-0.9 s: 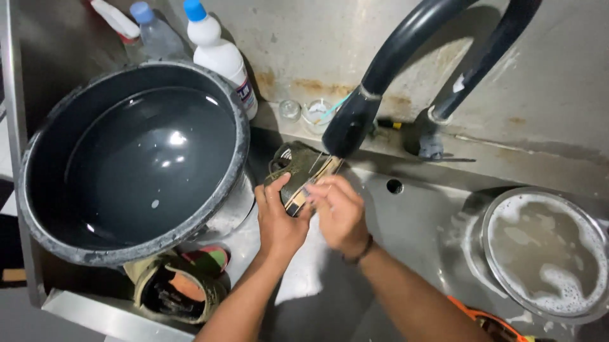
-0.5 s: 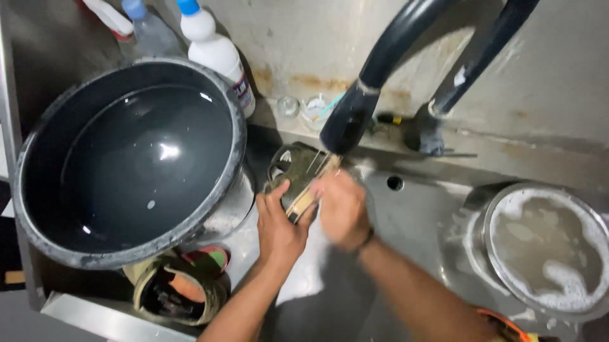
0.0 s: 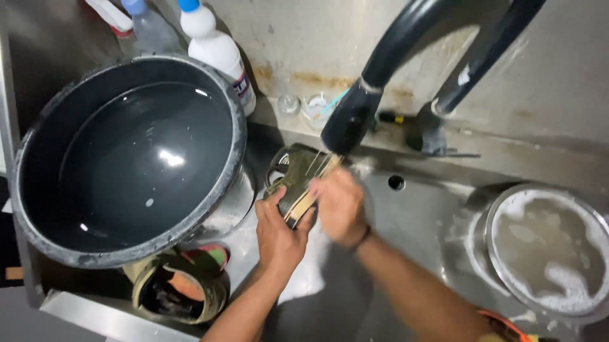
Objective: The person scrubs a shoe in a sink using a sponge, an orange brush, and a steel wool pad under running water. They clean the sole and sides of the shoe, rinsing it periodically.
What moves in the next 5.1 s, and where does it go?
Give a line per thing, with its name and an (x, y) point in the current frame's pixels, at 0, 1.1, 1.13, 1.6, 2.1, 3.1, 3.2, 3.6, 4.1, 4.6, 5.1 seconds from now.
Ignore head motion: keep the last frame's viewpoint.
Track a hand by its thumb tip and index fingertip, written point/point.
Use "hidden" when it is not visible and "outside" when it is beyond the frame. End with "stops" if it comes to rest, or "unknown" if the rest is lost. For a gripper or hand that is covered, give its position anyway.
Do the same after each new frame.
olive green sneaker with tan sole: (301, 181) (300, 181) (300, 183) (304, 174) (310, 162) (309, 157) (309, 154) (306, 159) (293, 189) (295, 199) (296, 199)
steel wool pad: hidden (305, 186) (311, 179) (317, 173) (325, 165) (319, 176) (319, 177) (317, 180) (326, 188) (334, 186) (330, 191)
left hand: (312, 211)/(283, 190) (311, 211)/(281, 191) (312, 211)/(281, 191) (318, 209)/(291, 182) (328, 185)/(304, 156) (327, 181)/(305, 147) (327, 183)/(304, 149) (327, 186)/(300, 155) (305, 232)/(272, 201) (297, 244)/(273, 207) (311, 242)/(275, 203)
right hand: (323, 183)/(313, 191) (319, 183)/(311, 191) (322, 177)/(314, 185) (315, 185)/(309, 196) (322, 164)/(318, 169) (327, 165)/(316, 172) (333, 160)/(323, 164) (329, 159)/(325, 168) (326, 188)/(324, 183) (344, 182)/(339, 168) (318, 196)/(331, 181)

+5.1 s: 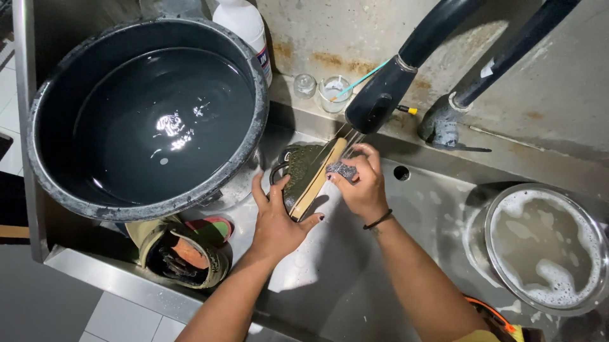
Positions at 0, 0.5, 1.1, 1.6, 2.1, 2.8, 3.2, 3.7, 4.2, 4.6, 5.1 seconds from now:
steel wool pad: (342, 171) (329, 172) (328, 170) (327, 168) (325, 161) hidden hidden hidden hidden hidden hidden
left hand: (320, 216)/(289, 176) (312, 202)/(296, 171) (308, 209)/(300, 172) stops
right hand: (329, 174)/(343, 161) (327, 174)/(325, 165) (319, 177)/(311, 181) (331, 169)/(319, 179) (329, 167)/(321, 172) (326, 182)/(313, 189) (330, 172)/(320, 180) (329, 170)/(321, 174) (333, 169)/(320, 176) (324, 183)/(313, 186) (320, 182)/(311, 188)

